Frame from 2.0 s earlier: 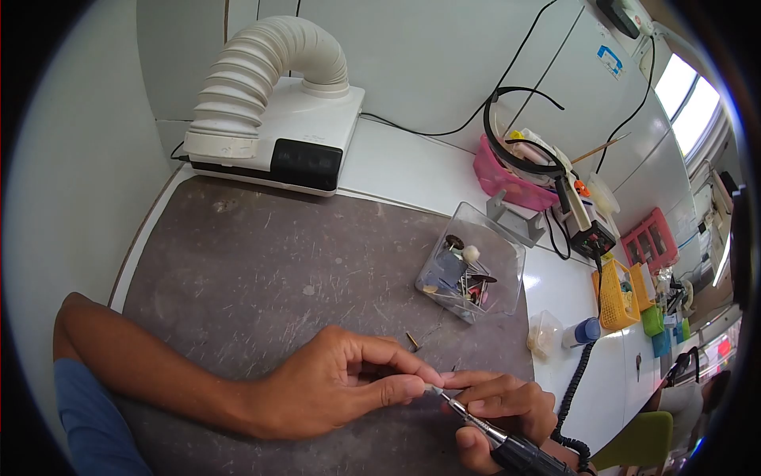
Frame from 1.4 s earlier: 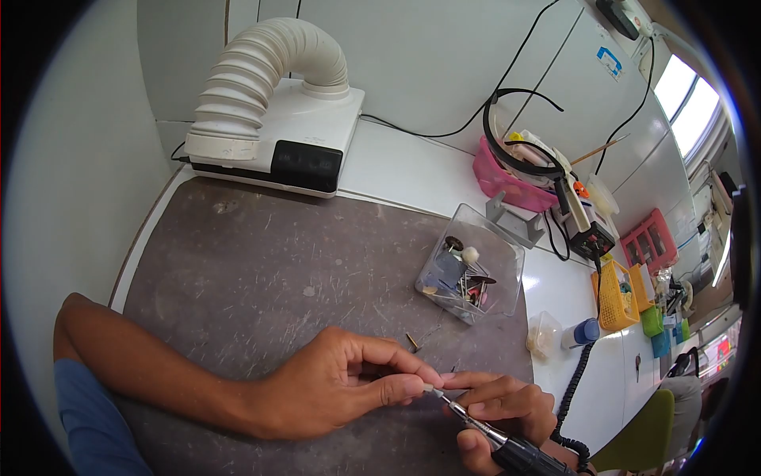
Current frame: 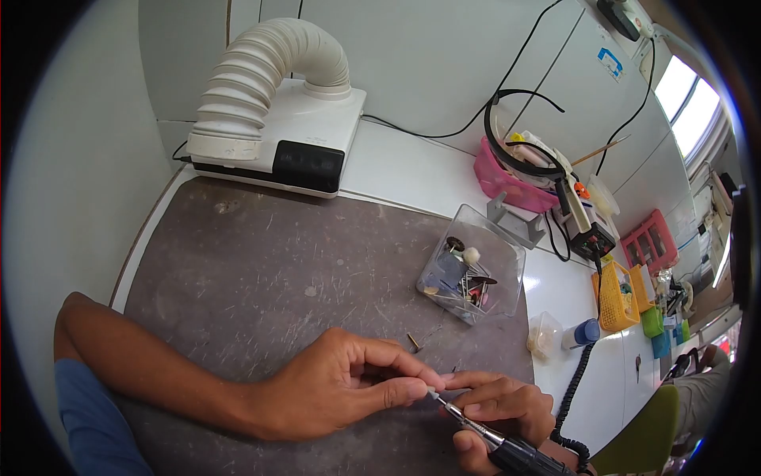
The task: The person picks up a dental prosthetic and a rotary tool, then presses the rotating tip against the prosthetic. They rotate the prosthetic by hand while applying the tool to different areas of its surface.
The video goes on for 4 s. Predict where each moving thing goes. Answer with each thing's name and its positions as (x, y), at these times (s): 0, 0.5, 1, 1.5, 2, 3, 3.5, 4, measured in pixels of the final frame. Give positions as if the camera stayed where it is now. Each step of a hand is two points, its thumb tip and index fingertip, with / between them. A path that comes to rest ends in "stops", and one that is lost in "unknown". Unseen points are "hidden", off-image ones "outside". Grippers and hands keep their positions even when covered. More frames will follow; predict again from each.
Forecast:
black and silver rotary tool: (511, 453) (518, 451) (516, 452) (518, 451) (535, 440) (524, 458) stops
left hand: (423, 394)/(439, 381) (425, 385)/(438, 378) (422, 387)/(439, 379) (423, 385)/(438, 377) (417, 381)/(424, 373) (424, 386)/(435, 382) stops
right hand: (461, 438)/(476, 409) (469, 439)/(480, 408) (467, 441)/(479, 406) (469, 441)/(480, 407) (467, 410)/(483, 387) (441, 424)/(472, 405) (436, 423)/(466, 403) (435, 421)/(463, 406)

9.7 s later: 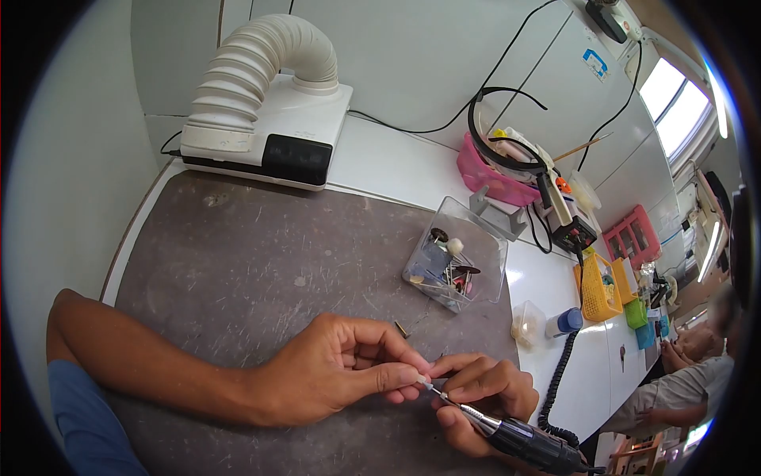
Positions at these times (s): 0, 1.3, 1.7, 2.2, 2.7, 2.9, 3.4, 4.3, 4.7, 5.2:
small ivory dental prosthetic: (422, 378) hidden (423, 379) (424, 381) (426, 381) (425, 380) (425, 380) (419, 382) (402, 350) (419, 374)
black and silver rotary tool: (512, 437) (515, 438) (513, 437) (515, 436) (512, 435) (522, 418) (505, 411) (497, 435) (532, 422) (496, 446)
right hand: (431, 409)/(456, 392) (434, 409)/(459, 392) (431, 408)/(457, 392) (435, 409)/(459, 392) (434, 407)/(456, 388) (453, 390)/(460, 375) (424, 389)/(438, 366) (426, 388)/(437, 377) (470, 381)/(474, 354) (425, 411)/(463, 395)

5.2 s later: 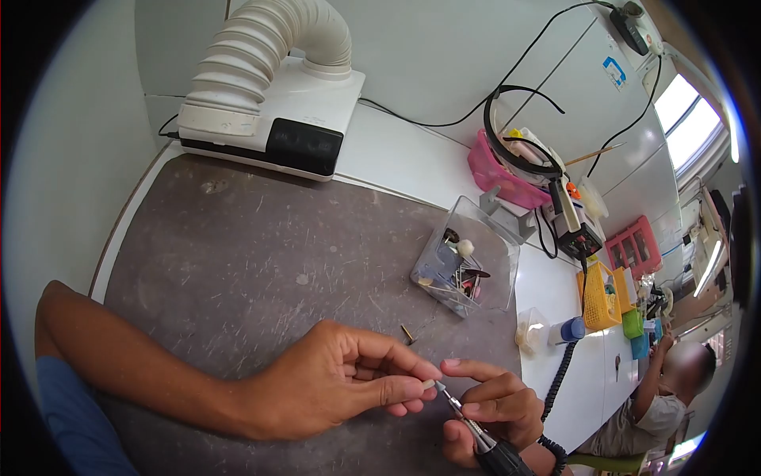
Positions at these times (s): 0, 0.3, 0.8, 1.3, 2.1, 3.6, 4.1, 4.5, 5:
black and silver rotary tool: (502, 461) (501, 461) (501, 464) (499, 463) (499, 464) (499, 465) (514, 424) (534, 428) (504, 464)
right hand: (431, 422)/(473, 408) (428, 422)/(467, 409) (430, 423)/(467, 412) (428, 423)/(462, 412) (428, 421)/(462, 412) (431, 425)/(467, 413) (436, 406)/(457, 370) (478, 396)/(472, 374) (437, 425)/(474, 411)

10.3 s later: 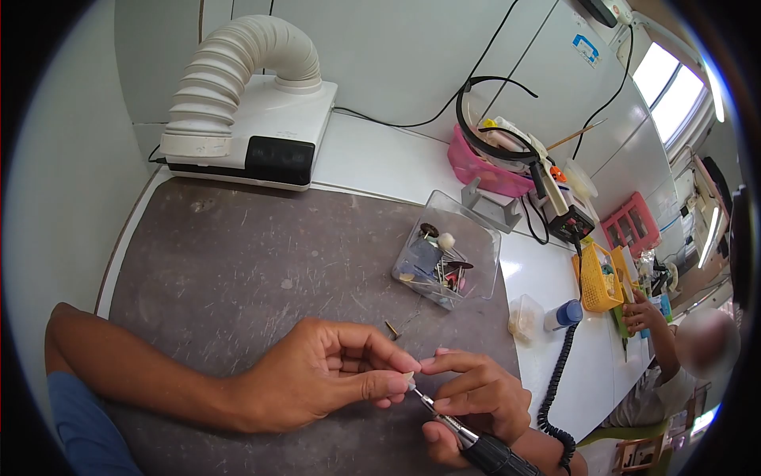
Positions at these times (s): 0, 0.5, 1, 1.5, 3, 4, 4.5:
black and silver rotary tool: (491, 455) (491, 449) (494, 448) (501, 442) (485, 462) (503, 438) (494, 450)
right hand: (417, 420)/(444, 404) (417, 415)/(446, 397) (421, 414)/(448, 395) (428, 408)/(458, 386) (433, 426)/(457, 415) (439, 405)/(463, 380) (426, 411)/(452, 388)

